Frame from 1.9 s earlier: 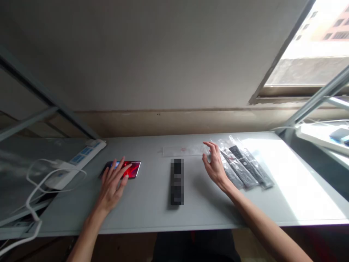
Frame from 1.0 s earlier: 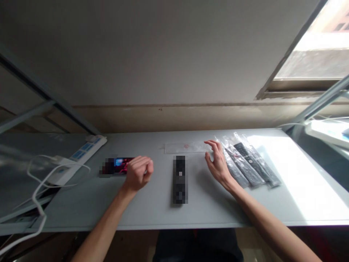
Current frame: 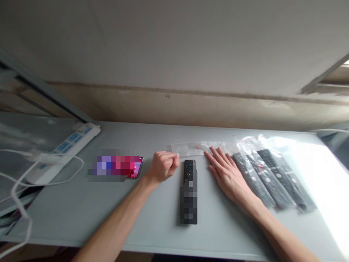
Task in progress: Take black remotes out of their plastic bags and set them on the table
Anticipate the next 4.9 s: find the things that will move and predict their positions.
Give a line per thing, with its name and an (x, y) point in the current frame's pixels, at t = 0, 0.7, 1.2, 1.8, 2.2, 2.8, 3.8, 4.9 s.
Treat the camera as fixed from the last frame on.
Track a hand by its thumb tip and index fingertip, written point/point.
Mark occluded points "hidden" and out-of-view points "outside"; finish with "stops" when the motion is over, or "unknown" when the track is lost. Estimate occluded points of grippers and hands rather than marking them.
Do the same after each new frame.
clear plastic bag: (196, 149) (201, 130) (204, 139) (196, 154) (197, 157) (180, 153) (179, 161) (175, 161)
left hand: (178, 155)/(171, 169) (214, 154)/(210, 139) (203, 137)/(216, 124) (179, 152)/(195, 147) (200, 161)/(208, 148) (199, 158)/(199, 160) (201, 165)/(208, 163) (206, 170)/(203, 171)
right hand: (210, 167)/(205, 152) (223, 166)/(229, 144) (216, 172)/(214, 150) (218, 166)/(212, 178) (214, 167)/(214, 176) (214, 178)/(209, 172) (203, 186)/(198, 182) (192, 191)/(193, 180)

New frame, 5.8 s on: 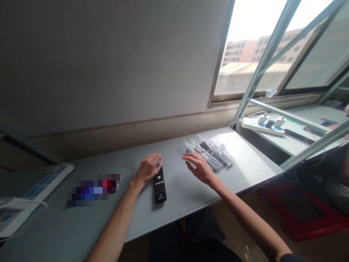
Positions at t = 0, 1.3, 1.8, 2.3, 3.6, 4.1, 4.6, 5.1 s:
black remote: (159, 185) (178, 157) (171, 155) (165, 160) (161, 161) (169, 172) (189, 152) hidden
clear plastic bag: (146, 164) (143, 164) (141, 165) (141, 166) (157, 164) (169, 168) (190, 147) hidden
left hand: (160, 160)/(162, 161) (159, 158)/(160, 161) (157, 161)/(161, 161) (161, 160)/(162, 162) (163, 163)/(165, 150) (174, 164)/(173, 153) (169, 159)/(170, 154) (173, 163)/(178, 162)
right hand: (187, 162)/(181, 159) (186, 139)/(184, 144) (183, 145)/(183, 148) (176, 153)/(178, 154) (177, 148)/(175, 152) (173, 154)/(182, 139) (191, 137)/(188, 139) unknown

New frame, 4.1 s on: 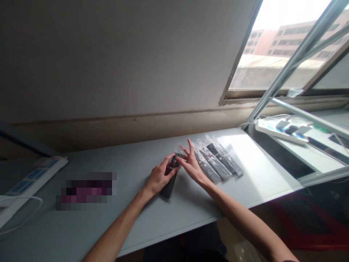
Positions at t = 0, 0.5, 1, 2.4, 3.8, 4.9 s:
black remote: (170, 178) (196, 157) hidden hidden (220, 164) (220, 164)
clear plastic bag: (171, 175) (197, 152) hidden hidden (219, 161) (219, 161)
black remote: (208, 169) (208, 169) (208, 169) (163, 180) (167, 151) (151, 154)
clear plastic bag: (207, 166) (207, 166) (207, 166) (162, 176) (161, 152) (212, 126)
black remote: (218, 165) (218, 165) (218, 165) (175, 181) (157, 189) (157, 189)
clear plastic bag: (216, 162) (216, 162) (216, 162) (174, 177) (157, 186) (157, 186)
left hand: (176, 169)/(176, 156) (171, 163)/(172, 156) (176, 168)/(181, 166) (172, 174)/(179, 166) (154, 153)/(151, 148) (158, 157)/(155, 150)
right hand: (177, 157)/(188, 140) (199, 140)/(195, 141) unknown

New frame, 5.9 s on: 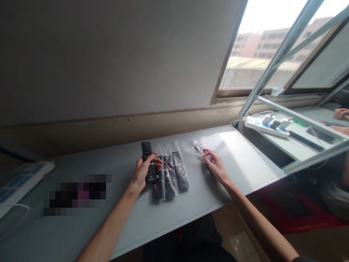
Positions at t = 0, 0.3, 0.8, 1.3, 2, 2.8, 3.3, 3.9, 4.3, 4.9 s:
black remote: (207, 162) (196, 165) stops
clear plastic bag: (206, 159) (195, 163) stops
black remote: (149, 162) (149, 161) (152, 161) (150, 164) (143, 173) (138, 181) (128, 183) stops
clear plastic bag: (196, 149) (205, 144) (216, 154) (208, 151) (132, 167) (161, 134) (156, 152) (156, 155) stops
left hand: (157, 154)/(156, 154) (158, 155)/(157, 155) (159, 155)/(157, 155) (166, 158)/(164, 160) unknown
right hand: (203, 156)/(204, 158) (210, 146)/(211, 145) (223, 170)/(228, 155) (216, 159)/(215, 150) (157, 165)/(158, 169) (176, 142)/(174, 139) (177, 152)/(167, 149) (166, 163)/(162, 152) (166, 163)/(164, 153) (167, 162)/(166, 151)

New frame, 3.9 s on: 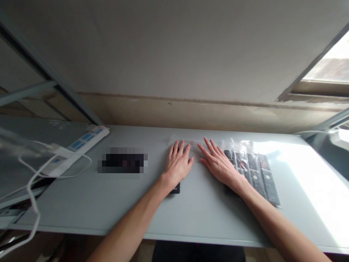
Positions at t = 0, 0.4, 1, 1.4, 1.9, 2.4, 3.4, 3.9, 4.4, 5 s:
black remote: (230, 175) (230, 175) (230, 175) (230, 175) (230, 175) (230, 175) (230, 175) (230, 175) (233, 167) (222, 148)
clear plastic bag: (230, 172) (230, 172) (230, 172) (230, 172) (230, 172) (230, 172) (230, 172) (230, 172) (231, 161) (216, 145)
left hand: (192, 156)/(189, 144) (188, 154)/(184, 143) (186, 153)/(183, 142) (189, 154)/(186, 141) (190, 155)/(188, 143) (187, 153)/(183, 142) (187, 153)/(184, 142) (190, 154)/(185, 141) (196, 159)/(194, 143) (206, 153)/(199, 135)
right hand: (201, 158)/(198, 145) (201, 158)/(199, 146) (202, 156)/(202, 145) (202, 157)/(203, 144) (202, 158)/(199, 146) (210, 153)/(207, 141) (214, 154)/(207, 143) (226, 170)/(233, 168) (232, 169)/(232, 161) (228, 155)/(229, 142)

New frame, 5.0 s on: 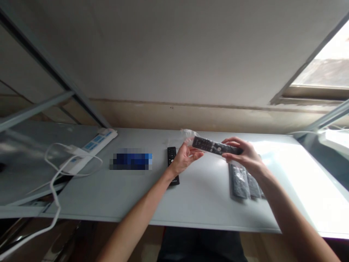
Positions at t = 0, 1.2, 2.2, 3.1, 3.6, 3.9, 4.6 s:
black remote: (216, 148) (197, 142) (187, 159) (181, 166) stops
clear plastic bag: (211, 146) (217, 122) (239, 145) (222, 156) (217, 137) (202, 139) (193, 140)
left hand: (204, 152)/(198, 137) (190, 143)/(194, 139) (196, 146)/(192, 135) (188, 152)/(188, 147) (187, 150)/(185, 140) (186, 149)/(187, 139) (165, 143)/(174, 135)
right hand: (223, 154)/(225, 143) (232, 90)/(228, 106) (246, 136)/(245, 137) (239, 137)/(240, 137) (241, 136)/(240, 135) (219, 137)/(221, 140) (216, 140)/(218, 135)

